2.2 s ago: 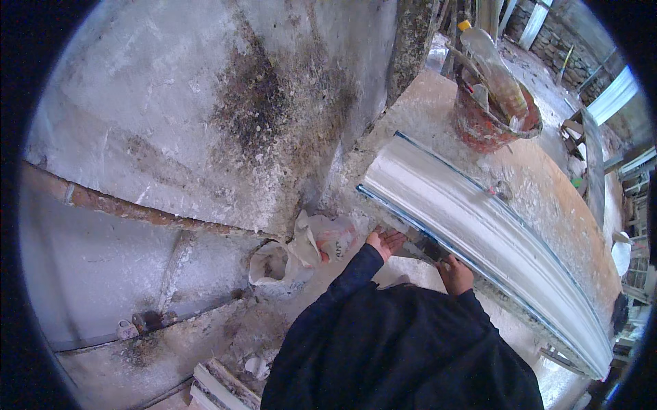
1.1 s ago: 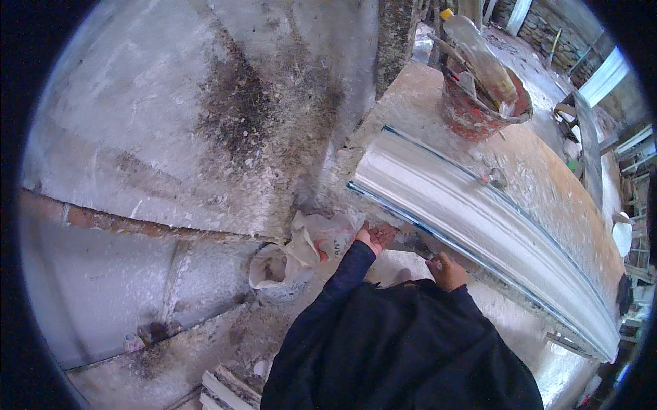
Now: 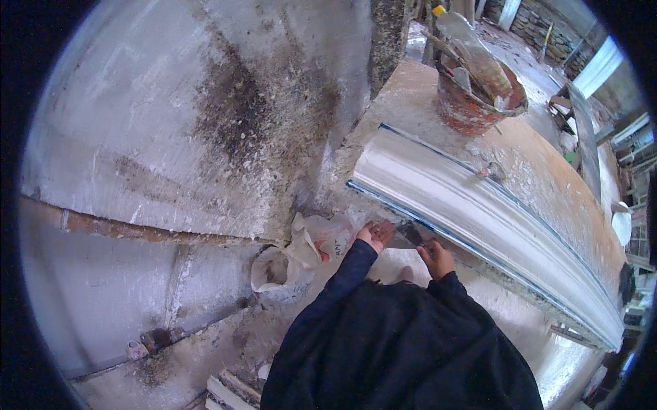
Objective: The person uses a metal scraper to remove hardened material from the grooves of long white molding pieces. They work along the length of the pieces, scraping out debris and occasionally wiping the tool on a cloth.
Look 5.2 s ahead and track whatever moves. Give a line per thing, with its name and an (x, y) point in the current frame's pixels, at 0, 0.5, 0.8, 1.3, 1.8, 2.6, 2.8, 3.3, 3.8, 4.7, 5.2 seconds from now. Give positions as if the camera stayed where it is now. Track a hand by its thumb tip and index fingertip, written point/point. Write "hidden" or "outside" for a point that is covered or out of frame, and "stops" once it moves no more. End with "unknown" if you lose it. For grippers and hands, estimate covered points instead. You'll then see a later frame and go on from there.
metal scraper: (414, 236) (421, 235) (411, 229) (401, 239) (372, 248) (408, 231) (405, 229) (400, 223) (401, 223) (408, 232) (413, 235)
left hand: (369, 222)/(385, 222) (368, 218)/(386, 220) (366, 214)/(384, 219) (362, 216)/(373, 215) (294, 265)/(300, 258) (331, 228)/(350, 225) (359, 213)/(378, 216) (357, 210)/(375, 213) (358, 210)/(373, 211) (381, 208)/(381, 210) (348, 223)/(349, 228)
right hand: (419, 249)/(427, 247) (419, 246)/(429, 242) (412, 242)/(422, 235) (406, 255)/(415, 247) (386, 262)/(390, 248) (413, 242)/(422, 234) (412, 240)/(421, 232) (408, 237)/(416, 230) (407, 237)/(414, 231) (416, 245)/(425, 237) (423, 251)/(432, 243)

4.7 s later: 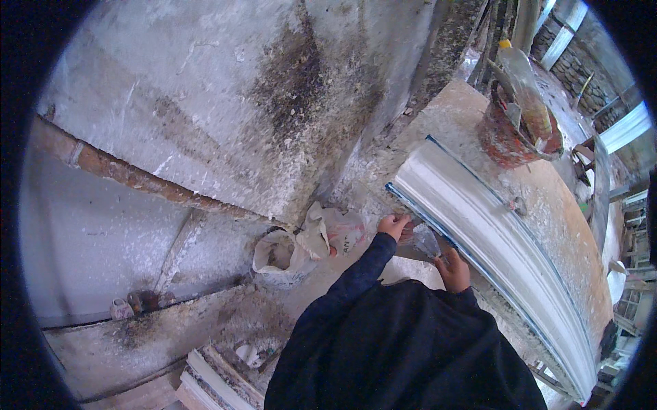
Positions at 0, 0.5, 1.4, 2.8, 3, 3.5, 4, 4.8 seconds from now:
metal scraper: (430, 245) (435, 249) (435, 259) (412, 196) (403, 185) (487, 271) (475, 269) (404, 200)
left hand: (407, 216)/(405, 218) (373, 224)/(372, 229) (391, 237)/(409, 248) (397, 202)/(414, 215) (387, 193)/(405, 209) (412, 218)/(429, 237) (419, 221)/(435, 241) (399, 200)/(415, 215)
right hand: (436, 259)/(445, 253) (441, 265)/(450, 260) (442, 279)/(450, 270) (423, 215)/(424, 204) (413, 203)/(415, 190) (499, 285)/(493, 272) (491, 288)/(484, 275) (422, 223)/(414, 206)

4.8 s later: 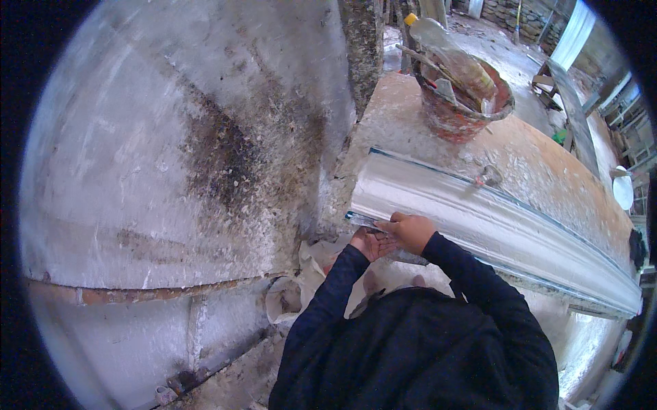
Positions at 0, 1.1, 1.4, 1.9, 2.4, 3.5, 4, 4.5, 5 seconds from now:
metal scraper: (368, 222) (450, 258) (425, 250) (411, 245) (407, 243) (368, 233) (471, 279) (512, 280) (526, 288)
left hand: (368, 220)/(389, 228) (381, 234)/(402, 242) (391, 236)/(410, 243) (382, 231)/(395, 232) (372, 230)/(386, 233) (364, 232)/(377, 237) (416, 254)/(433, 263) (447, 257)/(458, 261) (464, 261)/(476, 267)
right hand: (394, 237)/(380, 224) (464, 269)/(464, 258) (437, 263)/(440, 258) (423, 259)/(427, 253) (415, 255)/(420, 248) (375, 251)/(380, 240) (476, 293)/(482, 285) (520, 292)/(523, 286) (533, 300)/(534, 295)

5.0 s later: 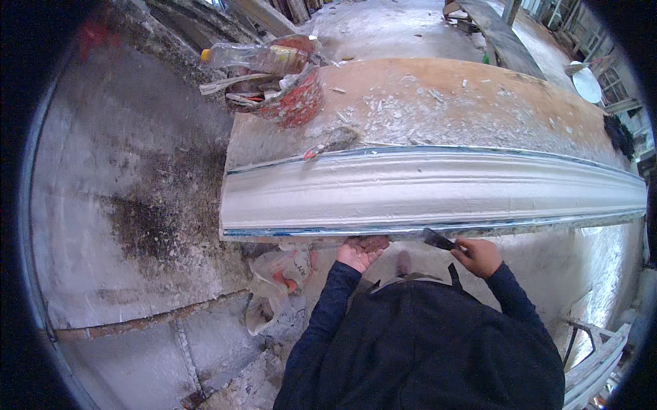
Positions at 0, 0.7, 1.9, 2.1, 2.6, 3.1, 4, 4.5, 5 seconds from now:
metal scraper: (439, 241) (407, 262) (386, 244) (401, 255) (420, 251) (410, 257) (489, 308) (555, 309) (607, 283)
left hand: (357, 233)/(377, 233) (349, 251)/(367, 250) (374, 236)/(381, 242) (385, 238)/(393, 243) (396, 229)/(407, 232) (395, 236)/(402, 238) (463, 243)/(473, 252) (556, 232)/(560, 237) (589, 268)/(587, 276)
right hand: (453, 253)/(457, 245) (413, 281)/(417, 268) (376, 259)/(388, 257) (395, 271)/(401, 266) (421, 265)/(422, 263) (406, 269)/(418, 262) (474, 318)/(482, 313) (544, 320)/(548, 315) (603, 294)/(603, 297)

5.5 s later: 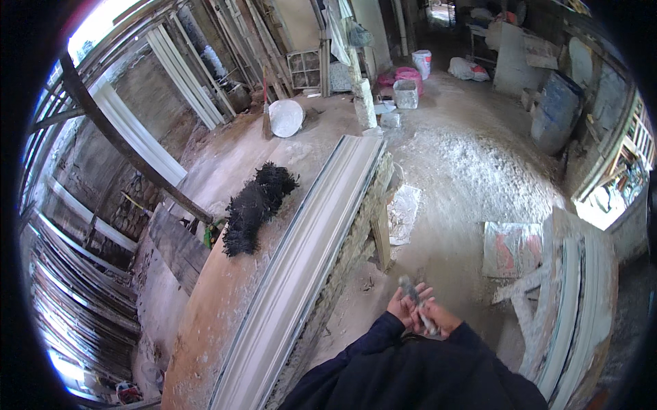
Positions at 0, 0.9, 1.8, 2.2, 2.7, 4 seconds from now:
metal scraper: (415, 298) (413, 137) (395, 149) (391, 157) (382, 168) (373, 194)
handful of white plaster chips: hidden hidden hidden (399, 171) (396, 184) (384, 219)
left hand: (401, 286)/(425, 285) (388, 162)/(403, 157) (391, 174)/(392, 165) (391, 173)/(392, 164) (387, 184)/(389, 175) (373, 222)/(374, 214)
right hand: (421, 306)/(417, 314) (412, 137)/(409, 142) (405, 145)/(402, 142) (401, 152)/(398, 150) (394, 163)/(389, 160) (384, 187)/(380, 183)

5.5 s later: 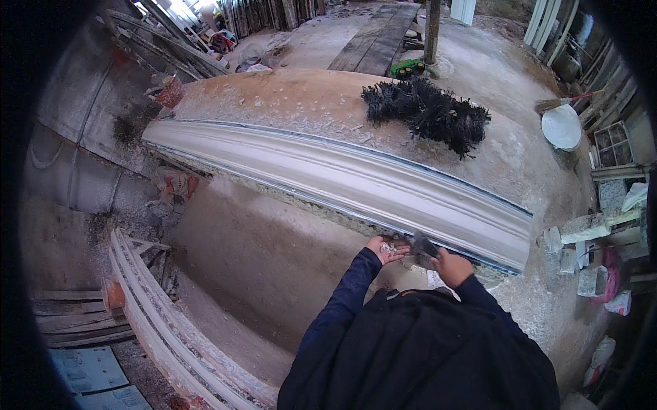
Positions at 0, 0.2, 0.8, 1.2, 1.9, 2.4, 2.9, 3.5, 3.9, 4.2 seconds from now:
metal scraper: (427, 247) (405, 241) (401, 242) (389, 232) (359, 220) (364, 222) (334, 213) (298, 198) (295, 197) (291, 194)
handful of white plaster chips: (386, 248) (381, 245) (369, 244) (361, 238) (333, 231) (337, 227) (313, 223) (302, 213) (291, 205) (284, 202)
left hand: (386, 235)/(403, 240) (383, 231)/(398, 237) (368, 230)/(384, 233) (360, 226)/(377, 231) (332, 218)/(346, 220) (336, 216)/(351, 221) (310, 214)/(325, 217) (298, 202)/(311, 206) (286, 196)/(298, 196) (279, 193)/(292, 193)
right hand: (432, 259)/(440, 256) (412, 255)/(422, 251) (405, 252)/(416, 250) (396, 246)/(406, 242) (365, 234)/(377, 230) (369, 235)/(381, 231) (338, 225)/(349, 221) (301, 210)/(312, 207) (297, 207)/(309, 206) (292, 204)/(303, 201)

